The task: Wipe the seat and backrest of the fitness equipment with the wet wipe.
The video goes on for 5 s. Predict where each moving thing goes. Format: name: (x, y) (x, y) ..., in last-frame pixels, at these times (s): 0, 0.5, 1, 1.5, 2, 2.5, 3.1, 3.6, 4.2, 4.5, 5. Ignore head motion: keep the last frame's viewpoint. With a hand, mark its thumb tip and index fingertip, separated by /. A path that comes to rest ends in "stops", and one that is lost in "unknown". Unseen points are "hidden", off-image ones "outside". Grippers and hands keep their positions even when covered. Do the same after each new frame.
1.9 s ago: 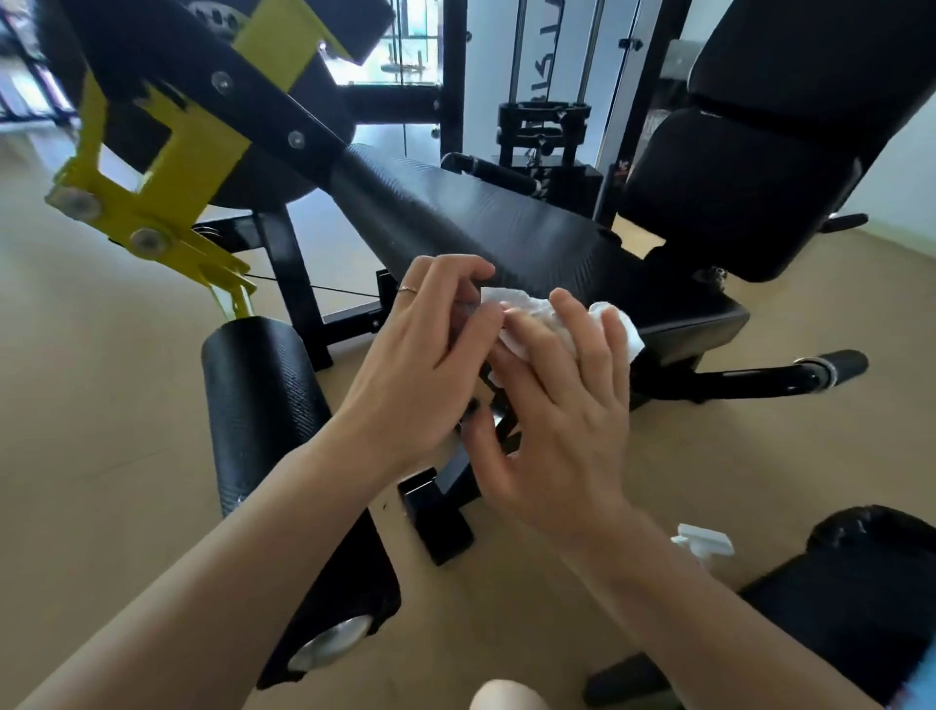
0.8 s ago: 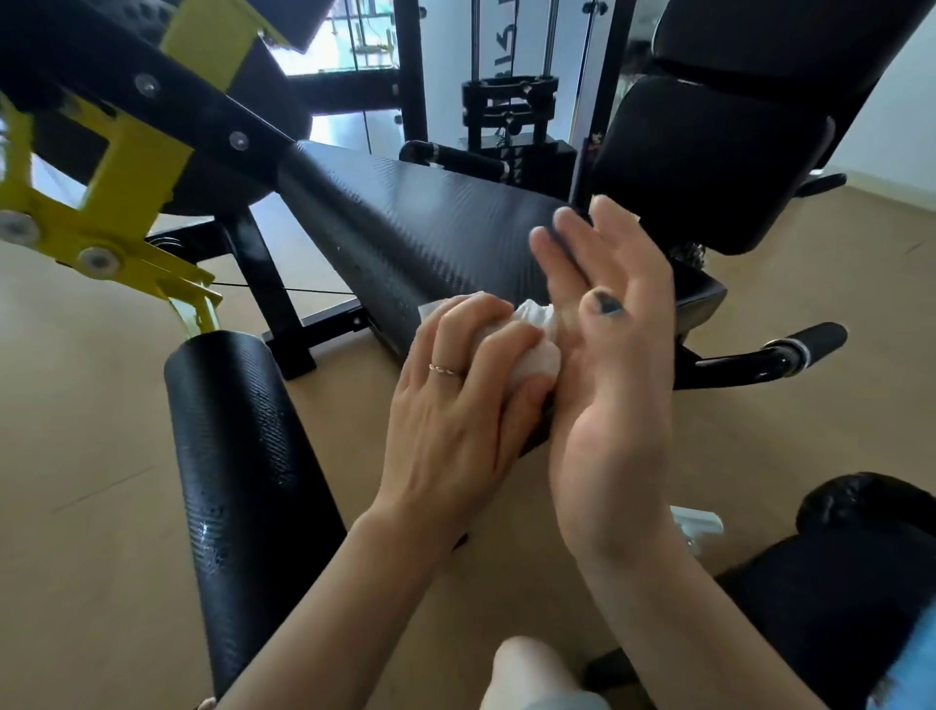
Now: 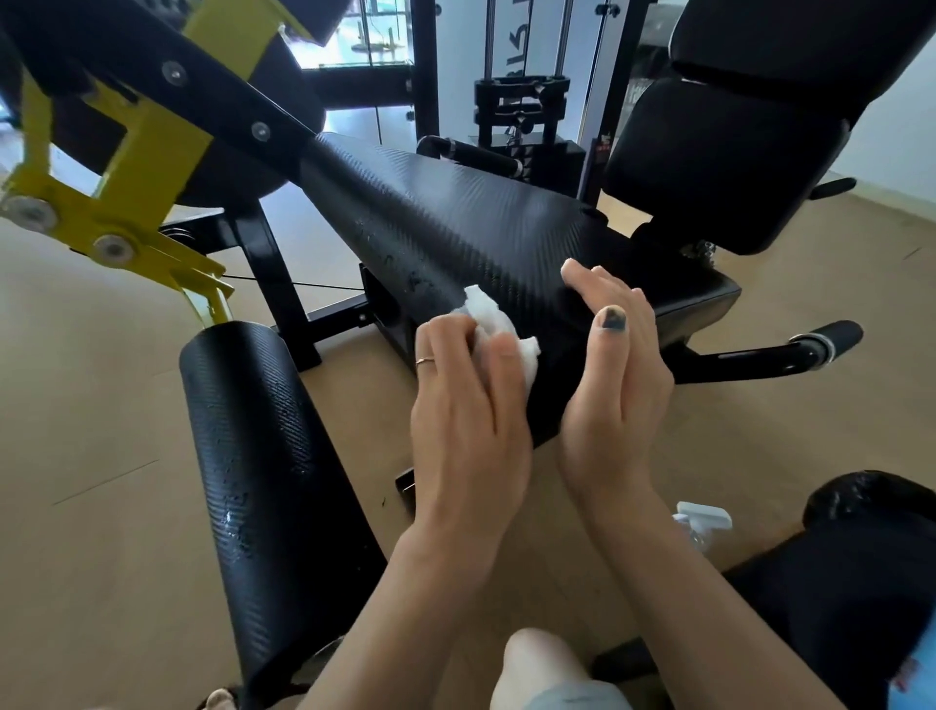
white wet wipe: (497, 328) (459, 321) (485, 317) (448, 283) (427, 239) (421, 245) (412, 232) (413, 241) (396, 214) (395, 210) (345, 191)
left hand: (490, 333)/(488, 353) (453, 313)/(454, 335) (475, 301)/(474, 320) (436, 270)/(437, 289) (415, 213)/(408, 233) (415, 233)/(404, 247) (412, 220)/(404, 239) (419, 228)/(407, 243) (394, 201)/(384, 222) (391, 199)/(386, 221) (336, 180)/(340, 203)
right hand: (623, 316)/(577, 266) (615, 316)/(572, 278) (616, 324)/(573, 281) (623, 326)/(579, 277) (597, 308)/(589, 271) (589, 308)/(595, 285) (483, 213)/(499, 231) (470, 229)/(500, 244) (476, 226)/(488, 260) (435, 210)/(453, 231) (453, 223)/(464, 201)

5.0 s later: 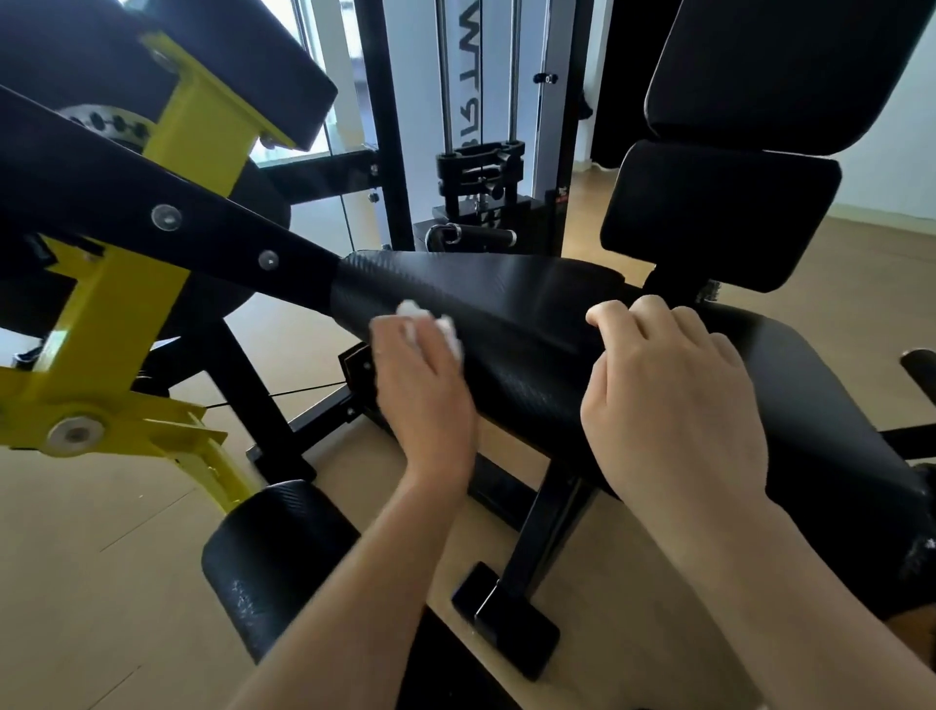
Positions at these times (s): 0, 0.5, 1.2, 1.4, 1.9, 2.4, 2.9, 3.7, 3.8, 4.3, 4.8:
white wet wipe: (431, 329) (340, 276) (399, 279) (379, 309) (382, 352) (346, 334) (522, 440) (538, 447) (505, 421) (741, 562) (537, 429)
left hand: (420, 320)/(426, 344) (322, 264)/(329, 288) (402, 259)/(397, 276) (362, 302)/(370, 320) (388, 342)/(413, 335) (369, 329)/(392, 316) (496, 404)/(522, 380) (568, 461)/(561, 464) (536, 423)/(499, 401) (699, 514)/(723, 527) (553, 439)/(534, 420)
right hand: (619, 362)/(607, 329) (617, 362)/(603, 343) (619, 358)/(605, 339) (668, 377)/(668, 344) (741, 371)/(742, 342) (739, 373)/(736, 366) (741, 382)/(732, 381) (882, 422)/(813, 406) (886, 426)/(812, 411) (916, 436)/(823, 427) outside/(831, 432)

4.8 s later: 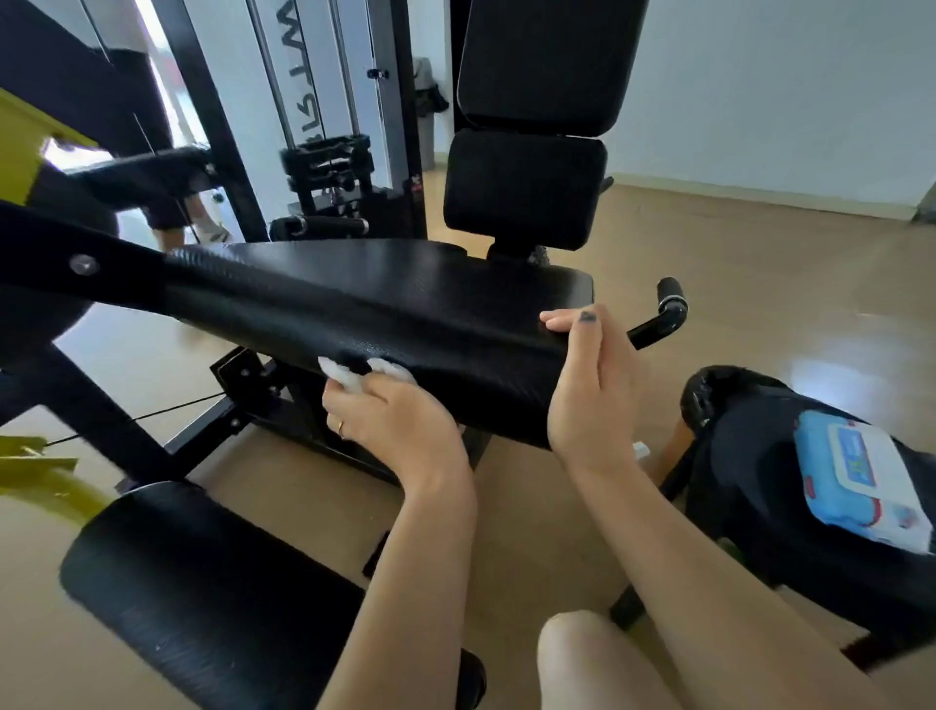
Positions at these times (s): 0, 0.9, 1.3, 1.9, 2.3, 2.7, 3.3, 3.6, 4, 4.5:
white wet wipe: (366, 373) (433, 315) (439, 330) (389, 621) (398, 676) (394, 687) (379, 684) (232, 604) (349, 684) (380, 685)
black cylindrical leg roller pad: (256, 612) (256, 612) (256, 612) (256, 612) (256, 612) (256, 612) (256, 612) (315, 614) (299, 616) (288, 612)
left hand: (376, 377)/(366, 368) (474, 313)/(487, 310) (464, 330)/(475, 310) (370, 624)/(403, 588) (410, 704)/(433, 653) outside/(439, 672) (402, 709)/(429, 653) (249, 625)/(280, 577) outside/(395, 664) outside/(425, 660)
right hand: (592, 317)/(547, 326) (629, 346)/(587, 348) (593, 412)/(564, 398) (449, 553)/(413, 608) (459, 576)/(419, 622) (468, 591)/(428, 612) (469, 589)/(442, 604) (483, 596)/(463, 604) (495, 615)/(465, 629) (485, 667)/(448, 674)

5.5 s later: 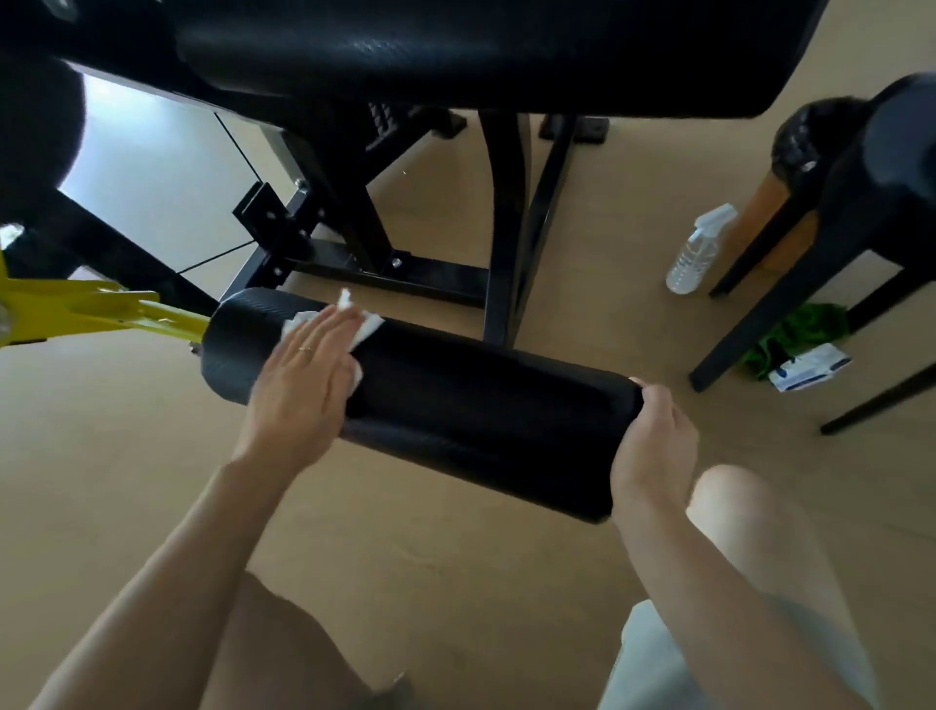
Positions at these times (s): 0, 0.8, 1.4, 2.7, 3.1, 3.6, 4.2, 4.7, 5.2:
white wet wipe: (331, 334) (250, 317) (499, 398) (507, 396) (285, 321) (227, 314) (519, 407) (551, 413) (406, 365)
black cylindrical leg roller pad: (424, 403) (361, 397) (362, 389) (392, 408) (377, 409) (360, 416) (377, 409) stops
left hand: (340, 352)/(355, 317) (261, 337)/(279, 307) (503, 446)/(536, 381) (516, 427)/(543, 374) (310, 335)/(318, 311) (248, 334)/(260, 305) (535, 446)/(566, 387) (575, 476)/(612, 415) (434, 399)/(457, 347)
right hand: (642, 392)/(608, 407) (645, 405)/(599, 421) (654, 408)/(611, 411) (674, 375)/(650, 388) (651, 390)/(623, 399) (637, 407)/(631, 408) (669, 386)/(631, 389) (655, 436)/(615, 440) (662, 400)/(624, 411)

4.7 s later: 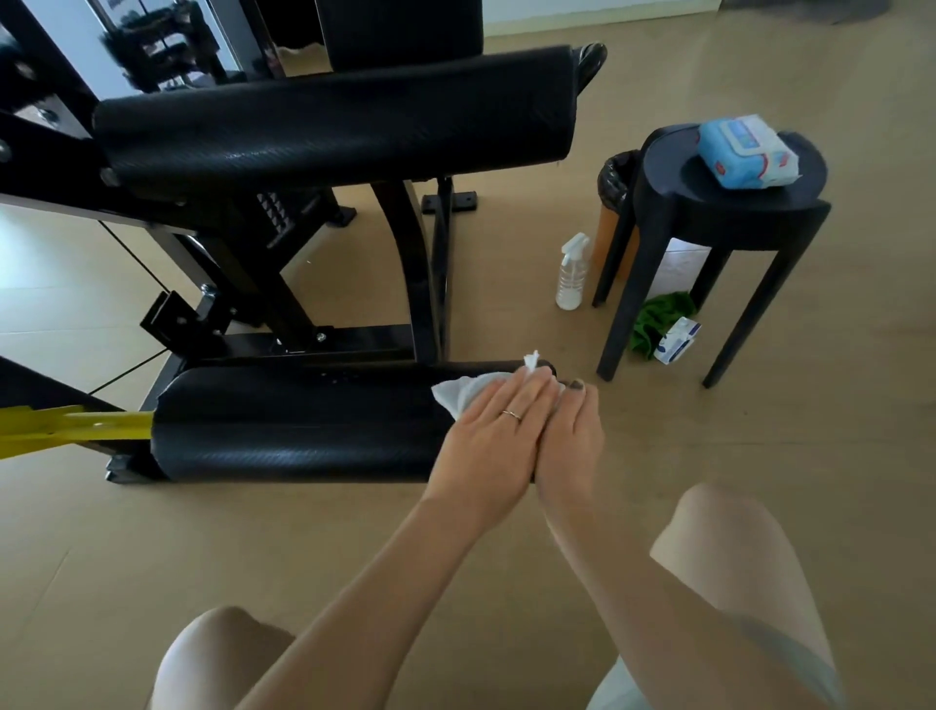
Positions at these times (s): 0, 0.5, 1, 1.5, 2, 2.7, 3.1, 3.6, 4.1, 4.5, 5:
white wet wipe: (494, 392) (365, 387) (262, 389) (282, 389) (427, 398) (499, 403) (482, 402) (333, 399) (350, 402) (381, 407) (247, 397)
left hand: (527, 436)/(539, 379) (397, 409)/(405, 363) (284, 401)/(286, 372) (298, 402)/(302, 364) (459, 424)/(464, 374) (511, 431)/(527, 376) (507, 410)/(504, 367) (335, 395)/(344, 366) (367, 399)/(373, 364) (402, 404)/(399, 367) (268, 384)/(263, 364)
right hand: (573, 384)/(547, 399) (569, 356)/(547, 377) (569, 351)/(552, 378) (570, 360)/(553, 386) (568, 368)/(551, 388) (591, 357)/(557, 376) (577, 353)/(547, 378) (580, 357)/(551, 377) (576, 364)/(553, 389) stops

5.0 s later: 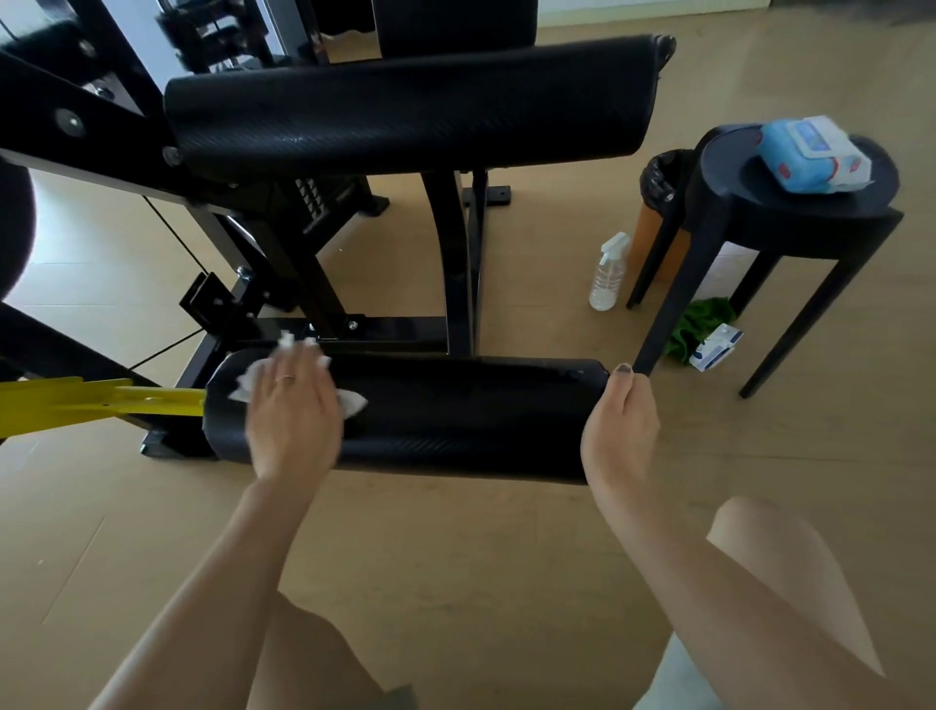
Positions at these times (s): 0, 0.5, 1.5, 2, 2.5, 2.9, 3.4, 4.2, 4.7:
white wet wipe: (295, 381) (519, 400) (360, 382) (393, 386) (424, 387) (249, 380) (482, 391) (480, 388) (569, 397)
left hand: (317, 369)/(311, 349) (541, 408)/(552, 361) (383, 375)/(390, 354) (413, 373)/(427, 352) (455, 382)/(454, 354) (259, 371)/(266, 356) (504, 388)/(514, 358) (506, 389)/(513, 353) (588, 417)/(604, 366)
right hand: (630, 368)/(601, 393) (639, 372)/(607, 397) (630, 362)/(600, 383) (618, 348)/(603, 368) (622, 352)/(608, 374) (620, 365)/(600, 380) (638, 349)/(607, 365) (628, 355)/(605, 380) (629, 350)/(594, 374)

